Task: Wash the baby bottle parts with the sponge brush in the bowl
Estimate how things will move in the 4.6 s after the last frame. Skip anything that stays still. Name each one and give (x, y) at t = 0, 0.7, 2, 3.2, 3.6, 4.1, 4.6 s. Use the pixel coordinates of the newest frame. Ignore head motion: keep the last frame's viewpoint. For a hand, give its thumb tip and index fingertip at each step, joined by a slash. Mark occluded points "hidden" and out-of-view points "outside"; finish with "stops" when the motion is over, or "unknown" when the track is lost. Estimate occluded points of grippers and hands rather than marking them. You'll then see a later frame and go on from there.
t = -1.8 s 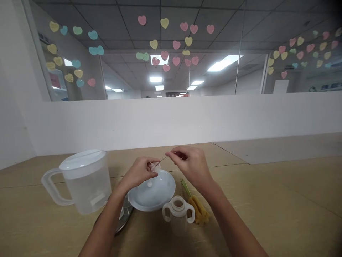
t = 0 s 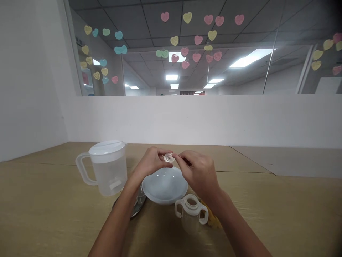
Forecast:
clear bottle straw with round disc and weighted end: (169, 158) (167, 159) (164, 153) (168, 158) (169, 159) (167, 161) (176, 159)
thin wire straw brush: (173, 157) (169, 159) (194, 153) (185, 156) (176, 156) (170, 159) (180, 159)
left hand: (173, 166)/(174, 155) (169, 166)/(171, 154) (168, 159)/(168, 144) (172, 166)/(175, 151) (173, 166)/(175, 152) (175, 168)/(181, 161) (181, 166)/(183, 156)
right hand: (178, 154)/(179, 165) (175, 158)/(178, 171) (217, 150)/(214, 152) (199, 151)/(199, 157) (182, 154)/(186, 165) (171, 160)/(173, 165) (185, 152)/(191, 168)

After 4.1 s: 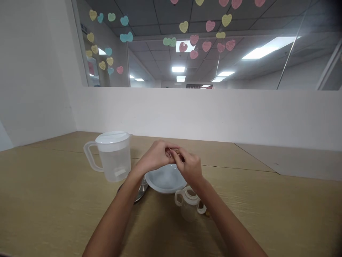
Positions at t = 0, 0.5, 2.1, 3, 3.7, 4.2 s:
clear bottle straw with round disc and weighted end: (169, 153) (178, 151) (169, 141) (168, 141) (199, 158) (203, 169)
thin wire straw brush: (172, 151) (182, 151) (203, 145) (173, 167) hidden hidden
left hand: (176, 160)/(183, 153) (182, 158)/(185, 149) (172, 146)/(173, 134) (175, 144)/(172, 133) (207, 166)/(204, 150) (209, 175)/(207, 161)
right hand: (173, 152)/(175, 157) (188, 144)/(192, 160) (237, 135)/(236, 147) (184, 159)/(185, 162) (201, 145)/(200, 147) (219, 138)/(217, 141)

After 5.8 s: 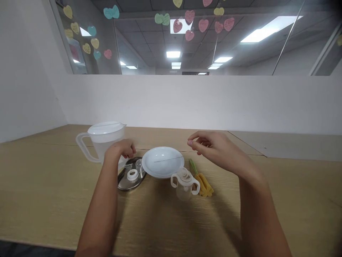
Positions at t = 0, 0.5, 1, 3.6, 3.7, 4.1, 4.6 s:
clear silicone bottle nipple: (127, 166) (128, 162) (128, 158) (192, 124) (189, 125) (179, 138) (178, 136)
white bottle collar ring: (133, 174) (133, 174) (133, 174) hidden (132, 165) (165, 135) (176, 137)
right hand: (190, 142)/(189, 147) (188, 145)/(187, 149) (189, 144)/(187, 148) (199, 124)/(201, 133) (196, 126)/(198, 135) (184, 133)/(183, 138) (180, 131)/(178, 132)

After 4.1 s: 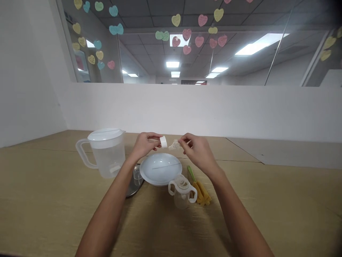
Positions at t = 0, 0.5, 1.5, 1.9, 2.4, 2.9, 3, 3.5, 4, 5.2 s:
white bottle collar ring: (163, 142) (172, 144) (174, 142) (173, 141) (175, 140) (177, 143) (176, 144) (173, 144) (172, 144) (171, 140)
left hand: (162, 143)/(163, 138) (172, 142)/(175, 134) (178, 141)/(176, 135) (177, 143)/(176, 137) (176, 141)/(178, 137) (178, 141)/(182, 138) (178, 142)/(182, 139) (173, 143)/(178, 139) (174, 143)/(177, 140) (171, 138)/(173, 134)
right hand: (181, 141)/(180, 145) (177, 138)/(175, 139) (176, 141)/(175, 137) (176, 141)/(174, 139) (178, 141)/(176, 139) (179, 143)/(181, 141) (180, 144)/(181, 142) (176, 142)/(176, 140) (174, 144)/(173, 140) (173, 147)/(169, 137)

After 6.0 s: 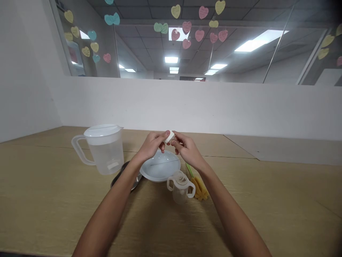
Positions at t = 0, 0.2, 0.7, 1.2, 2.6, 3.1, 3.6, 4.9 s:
clear silicone bottle nipple: (172, 141) (172, 141) (172, 139) (174, 138) (181, 154) (178, 161) (177, 167) (185, 171)
white bottle collar ring: (169, 136) (169, 136) (168, 136) (168, 135) (182, 163) (182, 169) (180, 174) (186, 179)
left hand: (170, 132)/(170, 145) (170, 131)/(170, 144) (166, 128)/(169, 143) (169, 137)/(173, 126) (185, 164)/(185, 158) (180, 172)/(183, 165) (177, 178)/(182, 169) (182, 192)/(188, 173)
right hand: (172, 141)/(167, 141) (171, 141)/(166, 140) (169, 141)/(168, 131) (171, 139)/(172, 135) unknown

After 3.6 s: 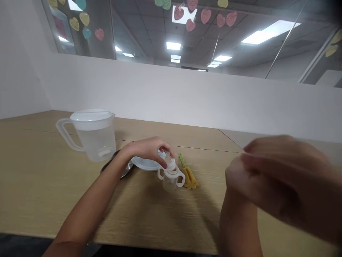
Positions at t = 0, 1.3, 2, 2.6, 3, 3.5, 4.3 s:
clear silicone bottle nipple: (168, 157) (176, 162) (175, 163) (175, 162) (175, 163) hidden hidden
white bottle collar ring: (170, 165) (176, 170) stops
left hand: (167, 168)/(173, 160) (171, 182)/(179, 164) (172, 181)/(180, 166) (172, 182)/(177, 167) (171, 181)/(176, 166) (171, 182)/(174, 167) (173, 183)/(175, 170)
right hand: (247, 151)/(228, 164) (180, 162)/(183, 165) (173, 159)/(181, 163) (178, 162)/(180, 163) (173, 162)/(180, 163) (176, 164)/(177, 166) (173, 160)/(182, 169)

